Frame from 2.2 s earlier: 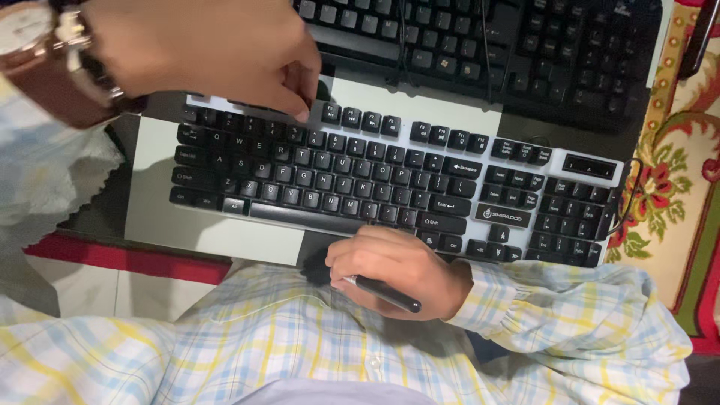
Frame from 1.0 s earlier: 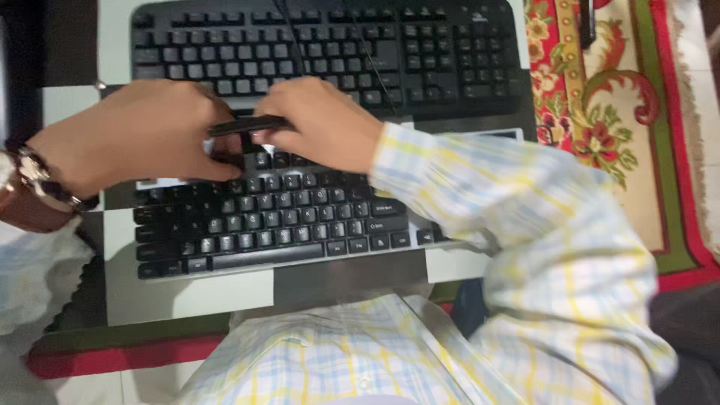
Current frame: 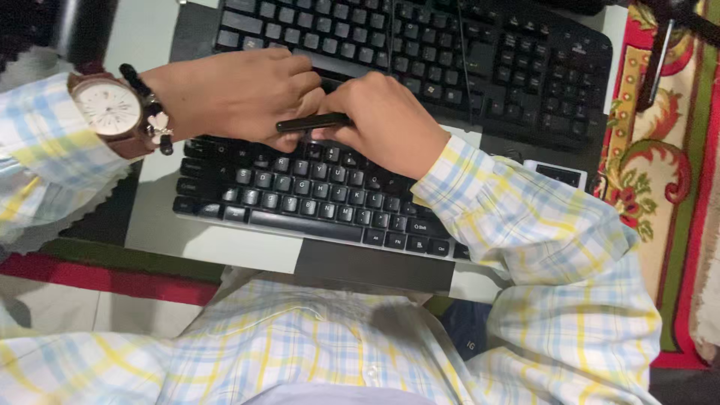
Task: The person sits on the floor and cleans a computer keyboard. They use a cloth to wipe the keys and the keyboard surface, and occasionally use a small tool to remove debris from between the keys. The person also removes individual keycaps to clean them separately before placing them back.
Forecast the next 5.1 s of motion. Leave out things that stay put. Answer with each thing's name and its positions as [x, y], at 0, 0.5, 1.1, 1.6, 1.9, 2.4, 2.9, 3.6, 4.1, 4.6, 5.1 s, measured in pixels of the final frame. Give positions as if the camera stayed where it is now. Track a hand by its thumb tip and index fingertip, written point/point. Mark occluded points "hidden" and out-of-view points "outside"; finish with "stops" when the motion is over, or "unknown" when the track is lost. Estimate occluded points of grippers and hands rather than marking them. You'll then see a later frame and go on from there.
black makeup brush: [338, 119] [333, 125] [364, 115] [362, 121] [353, 124] [351, 130] [326, 118] [275, 134] [319, 127] [231, 75] [149, 93]
pale green-grey cleaning cloth: [62, 186] [62, 186] [62, 186] [62, 186] [62, 186] [62, 186] [62, 186] [62, 186] [62, 186] [62, 186] [39, 207]
black keycap: hidden hidden hidden hidden hidden hidden hidden hidden [255, 191] [236, 238] [220, 279]
left hand: [294, 143]/[307, 94] [291, 125]/[287, 99] [301, 128]/[299, 94] [296, 144]/[295, 98] [296, 144]/[296, 112] [301, 146]/[303, 125] [268, 121]/[277, 104] [260, 132]/[265, 112] [292, 190]/[265, 155] [212, 298]/[216, 286] [230, 332]/[218, 334]
right hand: [316, 142]/[323, 117] [319, 143]/[326, 121] [329, 147]/[333, 116] [333, 148]/[326, 115] [335, 151]/[328, 122] [334, 152]/[325, 123] [315, 141]/[319, 116] [281, 151]/[272, 109] [275, 183]/[303, 156] [194, 88]/[195, 76] unknown

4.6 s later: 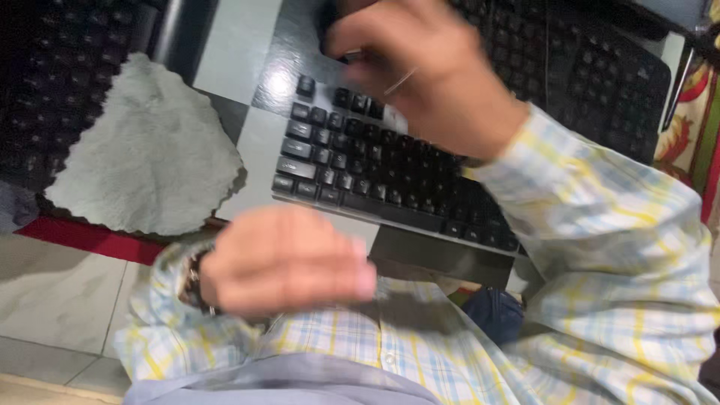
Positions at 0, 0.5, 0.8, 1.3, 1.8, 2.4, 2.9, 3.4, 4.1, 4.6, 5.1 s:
black makeup brush: [351, 54] [245, 64] [191, 70] stops
pale green-grey cleaning cloth: [148, 155] [123, 176] [110, 187] [442, 267] [478, 239] [486, 209] [468, 191] [475, 182] [463, 237] [406, 111] [397, 121]
black keycap: [347, 219] [320, 259] [305, 282] hidden hidden hidden hidden [468, 204] [445, 301] [389, 241] [388, 241]
left hand: [341, 276]/[356, 263] [330, 313]/[331, 313] [308, 293]/[302, 287] [411, 273]/[417, 261] [452, 259]/[461, 243] [463, 228]/[479, 207] [458, 209]/[470, 184] [459, 216]/[464, 194] [435, 306]/[449, 317] [378, 246]/[391, 245] [384, 251]/[389, 245]

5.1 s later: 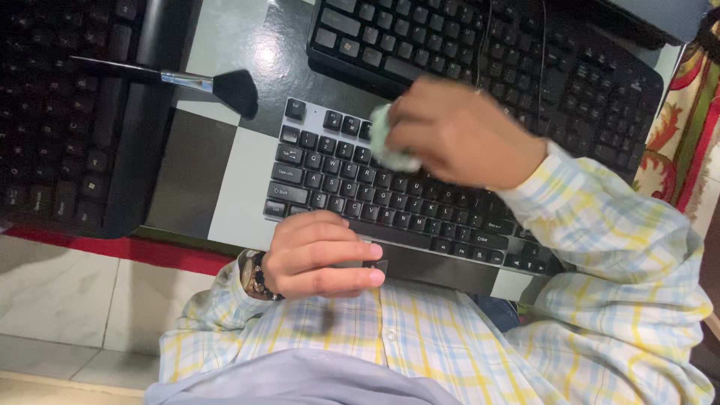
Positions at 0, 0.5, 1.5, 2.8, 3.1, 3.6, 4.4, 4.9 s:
pale green-grey cleaning cloth: [388, 139] [394, 138] [395, 118] [432, 233] [433, 236] [446, 254] [446, 248] [439, 232]
black keycap: [377, 266] [370, 262] [376, 248] [418, 238] hidden hidden hidden hidden
left hand: [373, 274]/[378, 271] [373, 272]/[370, 268] [379, 257]/[371, 250] [404, 241]/[415, 225] [406, 269]/[397, 269] [414, 274]/[408, 283] [418, 267]/[428, 257] [414, 266]/[425, 258]
right hand: [411, 149]/[398, 142] [412, 148]/[404, 141] [419, 133]/[398, 124] [431, 256]/[430, 217] [440, 267]/[432, 230] [437, 281]/[447, 237] [443, 259]/[439, 231] [441, 252]/[442, 226]

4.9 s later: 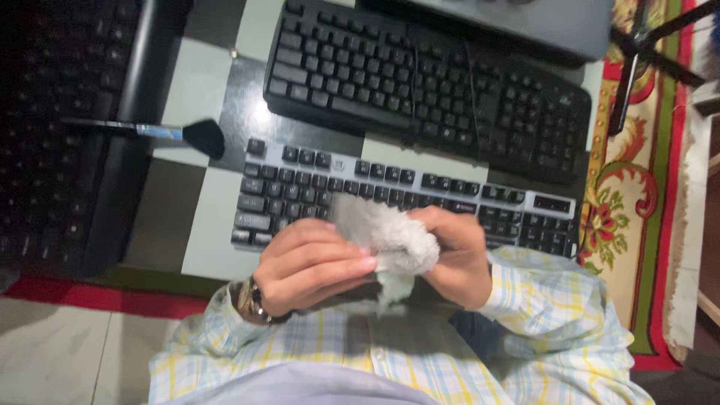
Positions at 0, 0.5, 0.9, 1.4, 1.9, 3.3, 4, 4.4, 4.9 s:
pale green-grey cleaning cloth: [390, 240] [420, 257] [415, 241] [384, 111] [392, 101] [368, 95] [369, 127] [365, 181] [371, 116]
black keycap: hidden hidden [346, 305] [334, 302] [332, 300] [331, 299] [330, 236] [318, 238] [303, 240]
left hand: [365, 270]/[368, 259] [356, 289]/[345, 288] [352, 295]/[342, 292] [337, 293]/[345, 285] [336, 296]/[343, 283] [335, 304]/[341, 281] [337, 251]/[293, 219] [332, 240]/[275, 209] [315, 256]/[261, 219]
right hand: [394, 258]/[393, 234] [423, 264]/[427, 242] [415, 227]/[424, 198] [372, 156]/[351, 151] [366, 146]/[355, 139] [350, 156]/[349, 151] [379, 139]/[365, 132] [362, 215]/[335, 208] [348, 165]/[342, 164]

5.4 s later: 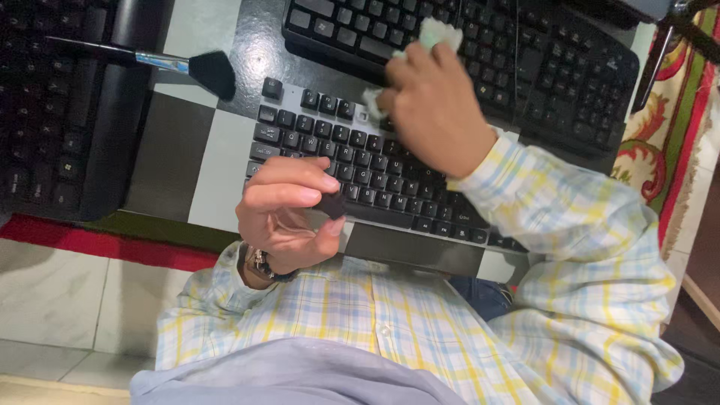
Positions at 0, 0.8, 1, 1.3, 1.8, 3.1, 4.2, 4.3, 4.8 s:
pale green-grey cleaning cloth: [411, 65] [387, 99] [406, 76] [350, 197] [393, 176] [419, 176] [426, 209] [422, 206] [426, 95]
black keycap: [332, 205] [326, 200] [335, 203] [347, 198] [365, 192] [406, 194] hidden hidden [384, 272]
left hand: [344, 217]/[307, 188] [334, 208]/[321, 179] [345, 209]/[322, 178] [365, 212]/[309, 164] [380, 201]/[353, 174] [404, 200]/[404, 176] [412, 224]/[397, 196] [412, 238]/[395, 207] [391, 296]/[378, 262]
right hand: [385, 108]/[373, 101] [395, 115]/[392, 115] [400, 104]/[395, 100] [370, 179]/[351, 167] [417, 183]/[402, 145] [422, 196]/[416, 160] [442, 207]/[431, 189] [435, 208]/[427, 183] [444, 111]/[427, 94]

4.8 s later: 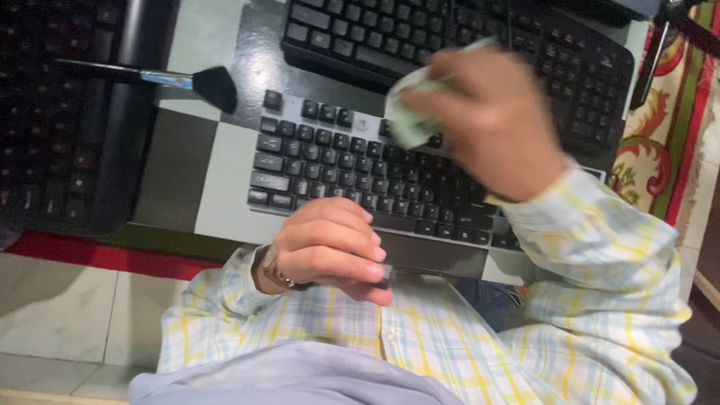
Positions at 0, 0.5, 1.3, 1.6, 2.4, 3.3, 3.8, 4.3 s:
pale green-grey cleaning cloth: [416, 104] [370, 120] [378, 236] [371, 213] [398, 209] [376, 210] [395, 223] [392, 64]
black keycap: [382, 277] [387, 281] hidden hidden [364, 244] hidden hidden [351, 241]
left hand: [392, 300]/[376, 268] [396, 285]/[378, 276] [386, 240]/[349, 231] [383, 250]/[350, 222] [371, 291]/[344, 240] [387, 269]/[360, 236] [378, 257]/[347, 229] [358, 277]/[335, 225]
right hand: [435, 117]/[417, 103] [377, 136]/[366, 108] [411, 245]/[375, 216] [406, 241]/[379, 225] [414, 251]/[389, 226] [420, 273]/[407, 251] [425, 250]/[413, 241] [420, 121]/[408, 101]

